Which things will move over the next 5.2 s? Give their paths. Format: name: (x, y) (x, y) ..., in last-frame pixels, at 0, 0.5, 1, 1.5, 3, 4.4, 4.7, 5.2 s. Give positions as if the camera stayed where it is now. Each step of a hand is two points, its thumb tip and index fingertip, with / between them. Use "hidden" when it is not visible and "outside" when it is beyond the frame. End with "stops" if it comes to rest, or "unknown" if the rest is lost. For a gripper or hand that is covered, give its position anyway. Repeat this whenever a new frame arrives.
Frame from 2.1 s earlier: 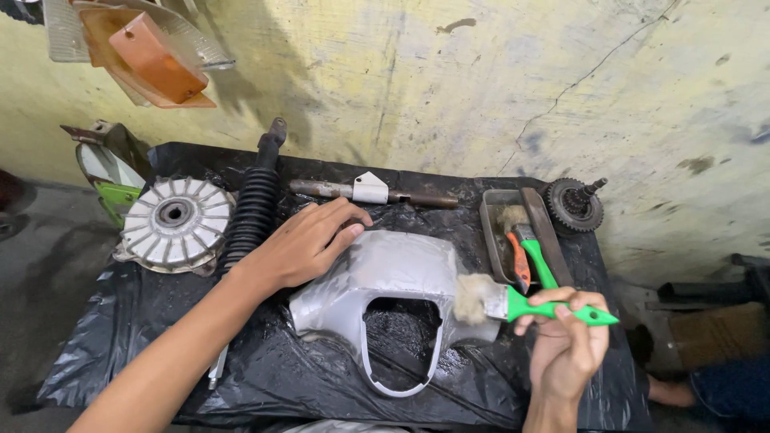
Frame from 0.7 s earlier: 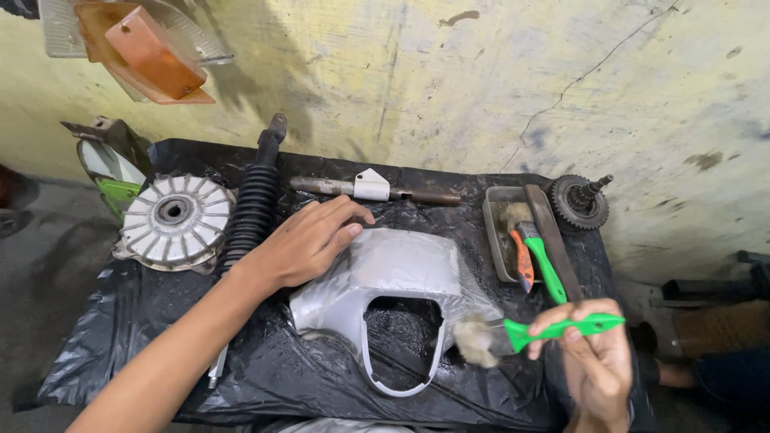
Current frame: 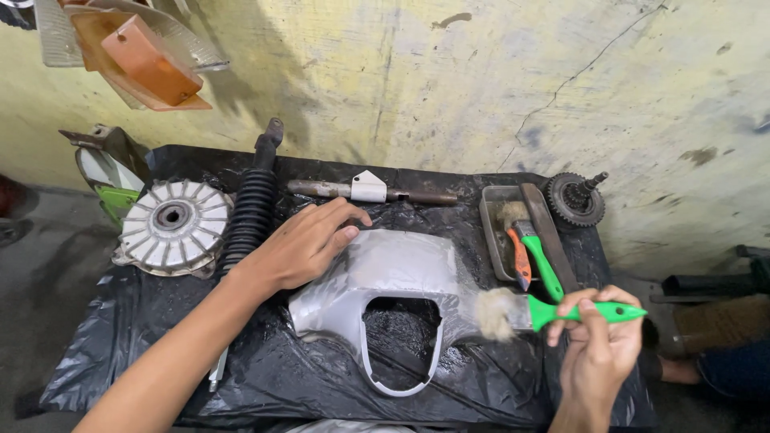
wide paintbrush with green handle: (549, 313) (575, 314) (558, 313) (538, 303) (479, 274) (437, 278) (423, 315) (409, 311)
right hand: (585, 301)/(603, 300) (614, 305)/(631, 313) (593, 306)/(602, 309) (572, 296)/(580, 302) (491, 290)/(490, 292) (436, 307)/(437, 304) (425, 357)/(428, 358) (412, 353)/(413, 355)

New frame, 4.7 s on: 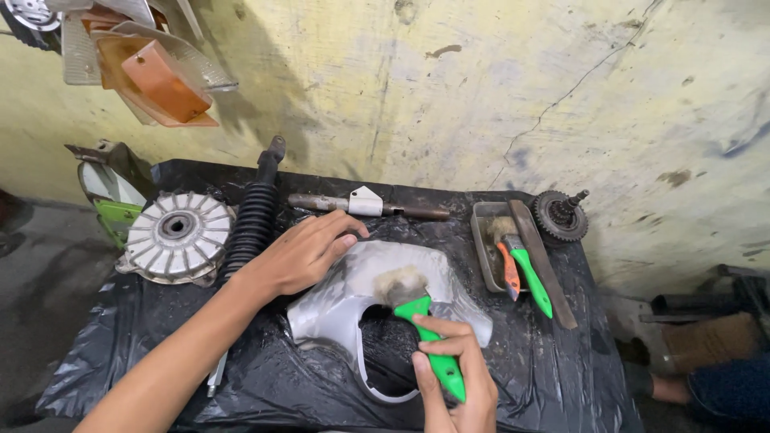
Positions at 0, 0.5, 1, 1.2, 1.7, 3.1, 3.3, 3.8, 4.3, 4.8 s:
wide paintbrush with green handle: (417, 316) (405, 312) (398, 296) (389, 300) (379, 323) (342, 288) (339, 340) (341, 348) (325, 348) (320, 317)
left hand: (352, 239)/(364, 239) (352, 238)/(365, 235) (351, 234)/(360, 226) (351, 232)/(362, 223) (344, 230)/(359, 216) (344, 229)/(363, 212) stops
right hand: (420, 355)/(423, 357) (407, 352)/(409, 354) (400, 337)/(402, 333) (391, 340)/(394, 335) (376, 365)/(382, 361) (337, 330)/(334, 301) (338, 391)/(342, 381) (340, 398)/(348, 385) (331, 392)/(336, 380) (326, 363)/(320, 348)

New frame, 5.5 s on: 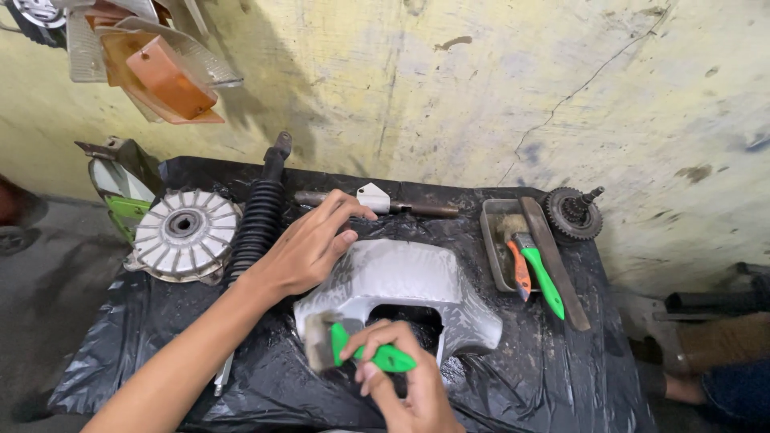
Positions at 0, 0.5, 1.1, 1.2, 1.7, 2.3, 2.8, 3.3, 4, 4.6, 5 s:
wide paintbrush with green handle: (348, 345) (349, 336) (337, 365) (361, 364) (351, 370) (392, 359) (440, 410) (510, 313) (512, 306) (442, 250) (494, 230)
right hand: (368, 359)/(365, 362) (366, 353)/(363, 352) (354, 369)/(360, 366) (377, 359)/(382, 360) (363, 364)/(379, 366) (419, 359)/(432, 368) (458, 402)/(460, 390) (548, 323)/(569, 328) (554, 310)/(571, 311) (471, 231)/(484, 228) (515, 195)/(526, 192)

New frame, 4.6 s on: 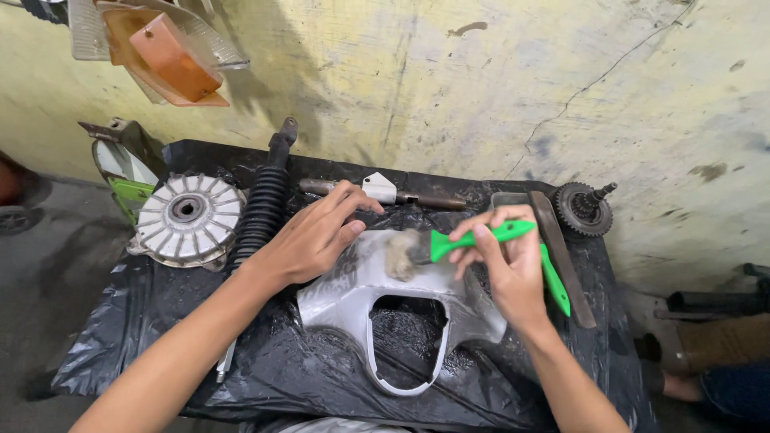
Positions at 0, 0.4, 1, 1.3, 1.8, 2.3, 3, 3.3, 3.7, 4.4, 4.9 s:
wide paintbrush with green handle: (450, 244) (503, 225) (485, 226) (448, 235) (487, 230) (476, 231) (484, 233) (411, 240) (430, 230) (407, 243) (435, 241)
left hand: (361, 222)/(376, 214) (362, 221)/(376, 212) (362, 221)/(376, 212) (361, 221)/(374, 211) (361, 222)/(376, 206) (361, 222)/(375, 208) (361, 223)/(374, 208) (362, 222)/(375, 206) (360, 222)/(375, 205) (358, 215)/(367, 193) (356, 214)/(369, 193)
right hand: (480, 226)/(494, 222) (526, 190)/(538, 187) (515, 199)/(528, 200) (474, 213)/(488, 212) (514, 201)/(525, 202) (507, 212)/(519, 209) (512, 216)/(529, 211) (432, 240)/(450, 234) (453, 226)/(471, 227) (430, 246)/(445, 244) (463, 229)/(480, 229)

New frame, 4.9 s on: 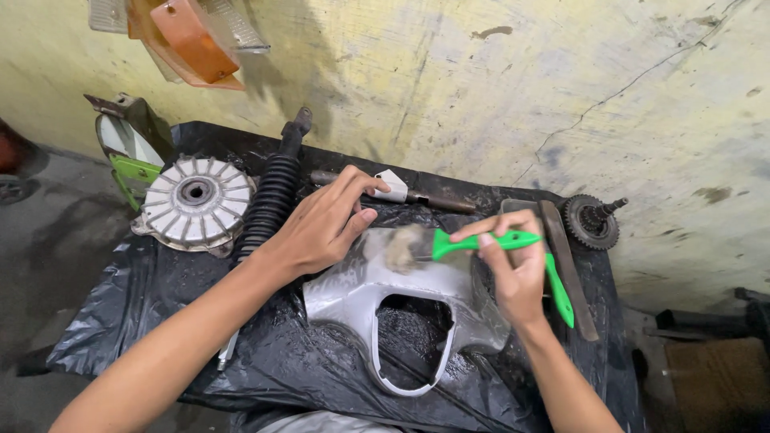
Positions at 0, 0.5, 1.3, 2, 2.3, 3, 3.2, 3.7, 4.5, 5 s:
wide paintbrush with green handle: (451, 244) (476, 244) (423, 241) (426, 246) (433, 270) (430, 265) (483, 255) (436, 241) (455, 237) (502, 231)
right hand: (480, 234)/(497, 235) (506, 228)/(521, 232) (447, 248)/(466, 244) (451, 249)/(467, 247) (463, 262)/(472, 264) (462, 259)/(471, 258) (522, 233)/(523, 234) (473, 238)/(478, 237) (495, 226)/(493, 228) (544, 206)/(543, 206)

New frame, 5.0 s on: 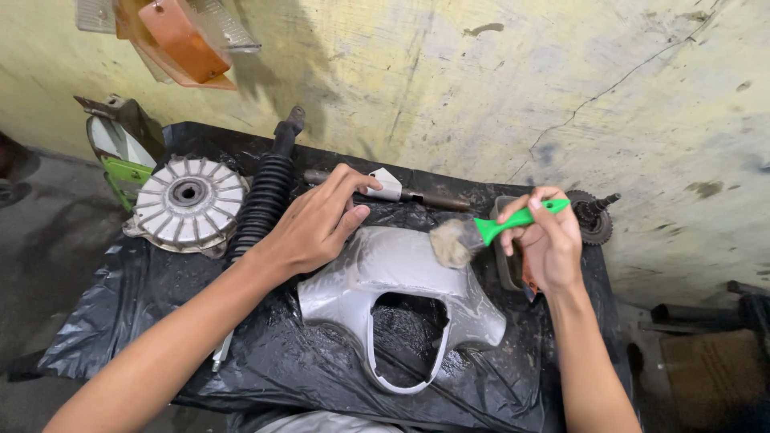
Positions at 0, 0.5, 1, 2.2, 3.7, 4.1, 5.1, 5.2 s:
wide paintbrush with green handle: (494, 227) (498, 248) (478, 250) (494, 230) (494, 246) (466, 238) (476, 229) (465, 245)
left hand: (366, 207)/(376, 190) (365, 207)/(377, 190) (367, 208)/(377, 190) (370, 210)/(376, 196) (379, 228)/(382, 209) stops
right hand: (536, 202)/(535, 202) (537, 209)/(531, 212) (512, 214)/(508, 216) (525, 201)/(533, 201) (518, 209)/(526, 209) (498, 211)/(505, 211) (505, 207)/(513, 206) (492, 215)/(498, 215)

